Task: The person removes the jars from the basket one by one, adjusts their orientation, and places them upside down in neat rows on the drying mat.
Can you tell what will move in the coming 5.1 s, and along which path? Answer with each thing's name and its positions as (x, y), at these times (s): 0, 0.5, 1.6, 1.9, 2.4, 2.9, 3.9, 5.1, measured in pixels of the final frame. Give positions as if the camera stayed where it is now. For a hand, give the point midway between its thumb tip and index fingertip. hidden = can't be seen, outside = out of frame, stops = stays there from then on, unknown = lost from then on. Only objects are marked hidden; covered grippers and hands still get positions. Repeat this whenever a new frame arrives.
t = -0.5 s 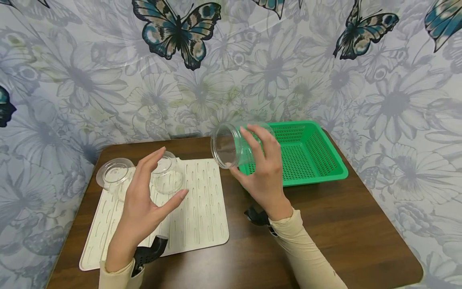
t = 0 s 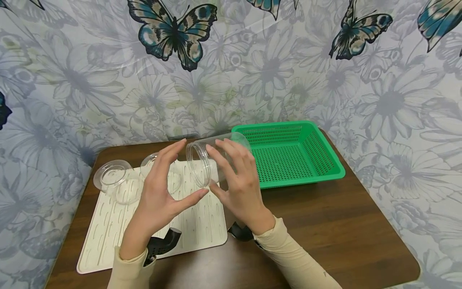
clear plastic jar: (219, 158) (215, 162) (214, 170) (214, 173) (211, 176) (216, 169) (211, 152) (203, 161)
left hand: (194, 166) (199, 166) (189, 174) (190, 177) (186, 180) (165, 187) (131, 230) (133, 230)
right hand: (209, 164) (198, 170) (236, 160) (231, 164) (229, 167) (233, 163) (224, 147) (197, 155)

